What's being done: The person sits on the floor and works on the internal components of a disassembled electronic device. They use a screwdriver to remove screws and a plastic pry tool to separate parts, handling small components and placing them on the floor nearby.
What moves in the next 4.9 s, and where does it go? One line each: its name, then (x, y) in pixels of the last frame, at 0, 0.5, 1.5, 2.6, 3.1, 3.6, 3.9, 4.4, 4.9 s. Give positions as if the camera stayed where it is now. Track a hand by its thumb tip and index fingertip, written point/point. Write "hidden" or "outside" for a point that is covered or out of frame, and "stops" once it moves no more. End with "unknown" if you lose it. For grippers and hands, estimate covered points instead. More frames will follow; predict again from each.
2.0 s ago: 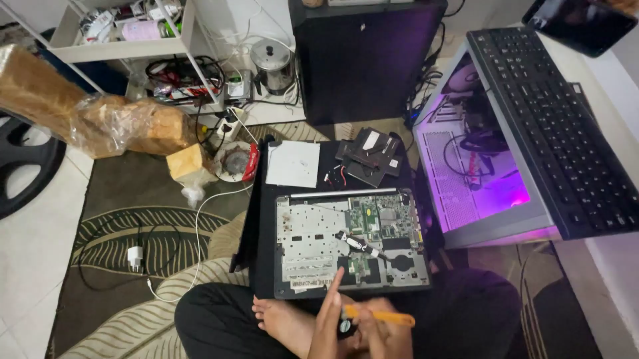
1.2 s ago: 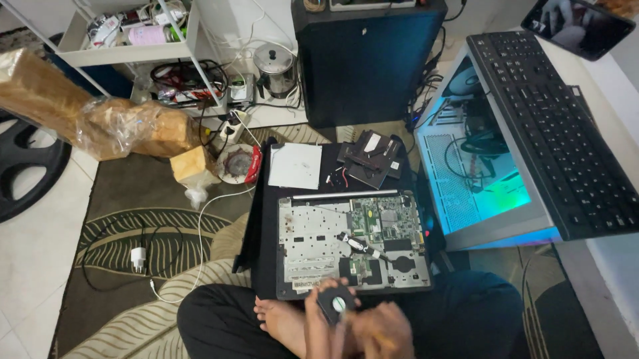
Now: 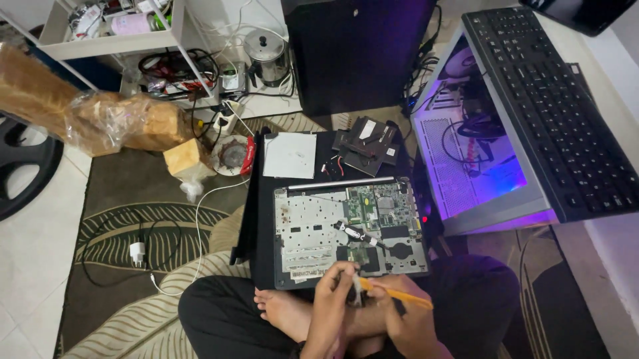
small laptop cooling fan: (354, 289) (358, 282) (369, 257) (338, 229) (361, 140) (366, 146) stops
orange-handled brush: (391, 292) (400, 283) (422, 264) (454, 287) (443, 279) (445, 279) (438, 262) (426, 246) (363, 266)
black and white screwdriver: (355, 233) (355, 233) (355, 233) (355, 233) (355, 233) (355, 233) (355, 233) (353, 243) (287, 227)
left hand: (351, 267)/(358, 272) (348, 266)/(359, 272) (362, 240)/(375, 244) (323, 216)/(343, 212) (378, 150)/(359, 127) (381, 157)/(365, 130) (386, 171)/(379, 156) (351, 245)/(358, 239) (278, 237)/(284, 227)
right hand: (378, 290)/(370, 284) (388, 276)/(379, 282) (414, 258)/(402, 257) (441, 277)/(435, 275) (435, 274)/(430, 264) (435, 274)/(431, 264) (439, 274)/(433, 261) (432, 243)/(431, 247) (365, 282)/(359, 285)

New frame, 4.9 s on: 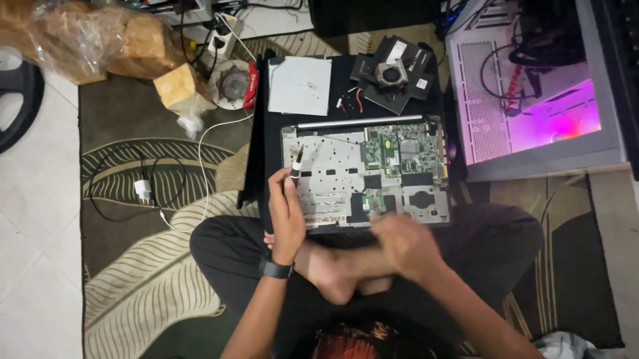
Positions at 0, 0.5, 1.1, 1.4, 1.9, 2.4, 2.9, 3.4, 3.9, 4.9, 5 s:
orange-handled brush: (379, 218) (360, 202) (337, 182) (328, 175) (342, 190) stops
black and white screwdriver: (296, 171) (270, 183) (299, 170) (313, 191) (408, 185) (473, 239) (476, 218) (421, 160) (408, 151) (402, 150) (403, 148)
left hand: (286, 182)/(292, 170) (280, 183)/(276, 176) (298, 180)/(293, 163) (318, 192)/(316, 170) (323, 189)/(318, 174) (414, 154)/(412, 151) (376, 132)/(377, 137) (349, 215)/(345, 218) stops
right hand: (377, 230)/(370, 232) (336, 188)/(335, 189) (367, 198)/(333, 179) (337, 197)/(325, 183) (395, 185)/(400, 178) (466, 247)/(492, 229) (465, 229)/(449, 213) (405, 184)/(408, 177) (403, 180)/(407, 175) stops

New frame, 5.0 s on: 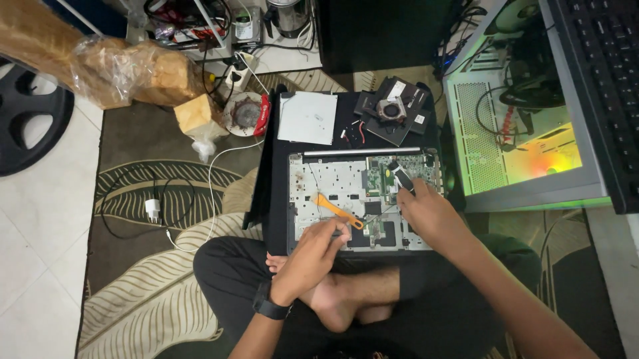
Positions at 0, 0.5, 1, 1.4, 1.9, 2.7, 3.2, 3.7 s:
orange-handled brush: (337, 210) (336, 209) (282, 178) (282, 178) (283, 178) (287, 166) (246, 177) (353, 197)
black and white screwdriver: (402, 177) (405, 177) (463, 188) (461, 182) (443, 167) (424, 148) (416, 152) (409, 158)
left hand: (348, 237)/(345, 238) (343, 231)/(343, 233) (180, 192)/(185, 195) (195, 198)/(196, 199) (282, 183)/(286, 170) (286, 169)/(281, 165) (243, 178)/(244, 178) (352, 200)/(355, 196)
right hand: (405, 204)/(405, 199) (402, 204)/(404, 199) (442, 204)/(463, 173) (439, 199)/(494, 169) (423, 175)/(478, 152) (411, 155)/(447, 134) (402, 158)/(431, 138) (397, 167)/(424, 146)

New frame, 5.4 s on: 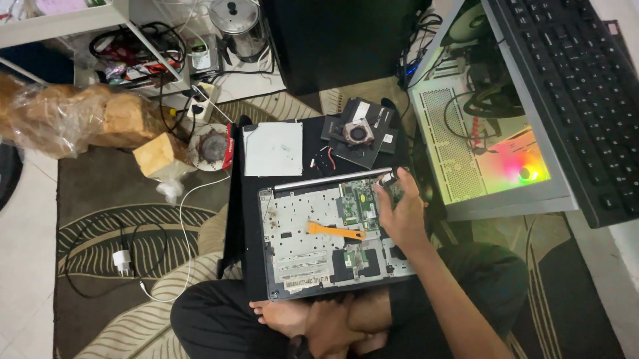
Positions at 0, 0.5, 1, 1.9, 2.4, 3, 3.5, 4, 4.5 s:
black and white screwdriver: (388, 181) (386, 180) (387, 179) (389, 178) (392, 178) (394, 180) (399, 176) (417, 166) (393, 177)
right hand: (378, 190)/(404, 168) (374, 190)/(397, 170) (379, 188)/(399, 169) (381, 191)/(404, 168) (386, 193)/(410, 170) (380, 189)/(409, 171) (387, 186)/(422, 162) (396, 181)/(442, 155) (382, 187)/(410, 165)

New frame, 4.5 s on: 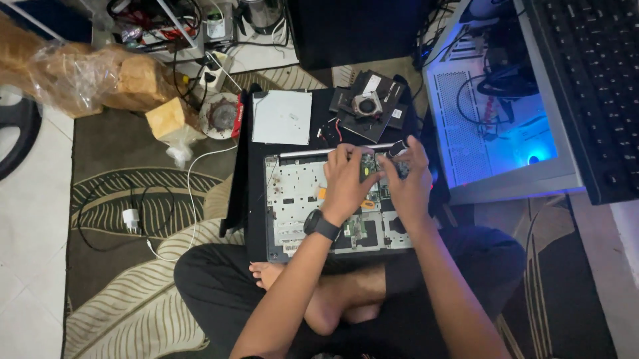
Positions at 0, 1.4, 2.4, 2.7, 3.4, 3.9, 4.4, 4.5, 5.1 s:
black and white screwdriver: (396, 150) (416, 142) (418, 141) (416, 142) (422, 139) (447, 182) (434, 181) (434, 181) (412, 188)
left hand: (383, 174)/(370, 155) (378, 164)/(373, 166) (326, 127)/(325, 127) (330, 128)/(332, 131) (379, 209)/(377, 188) (380, 211)/(384, 192) stops
right hand: (385, 161)/(415, 138) (396, 158)/(445, 131) (401, 156)/(444, 131) (401, 157)/(444, 132) (403, 156)/(447, 130) (427, 190)/(475, 172) (419, 188)/(463, 169) (420, 188)/(463, 168) (402, 193)/(429, 176)

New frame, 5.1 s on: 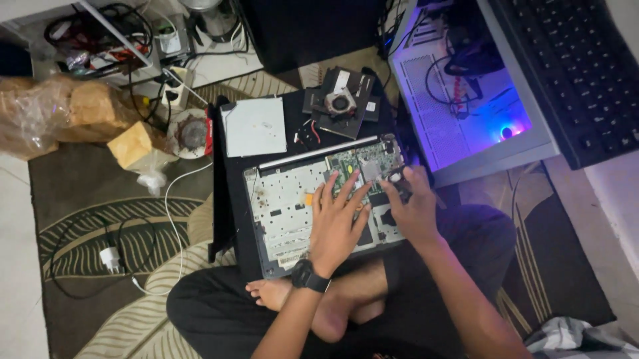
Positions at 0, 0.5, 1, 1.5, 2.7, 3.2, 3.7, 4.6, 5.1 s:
left hand: (369, 203)/(371, 184) (369, 205)/(371, 186) (369, 207)/(370, 185) (370, 207)/(369, 184) (369, 206)/(370, 183) (370, 206)/(369, 184) (370, 206)/(370, 184) (371, 207)/(368, 205) (361, 203)/(363, 206)
right hand: (386, 183)/(410, 163) (387, 183)/(408, 163) (381, 187)/(409, 172) (388, 184)/(417, 168) (393, 190)/(418, 172) (386, 188)/(412, 169) (383, 184)/(397, 173) (378, 191)/(411, 148) (375, 187)/(407, 145)

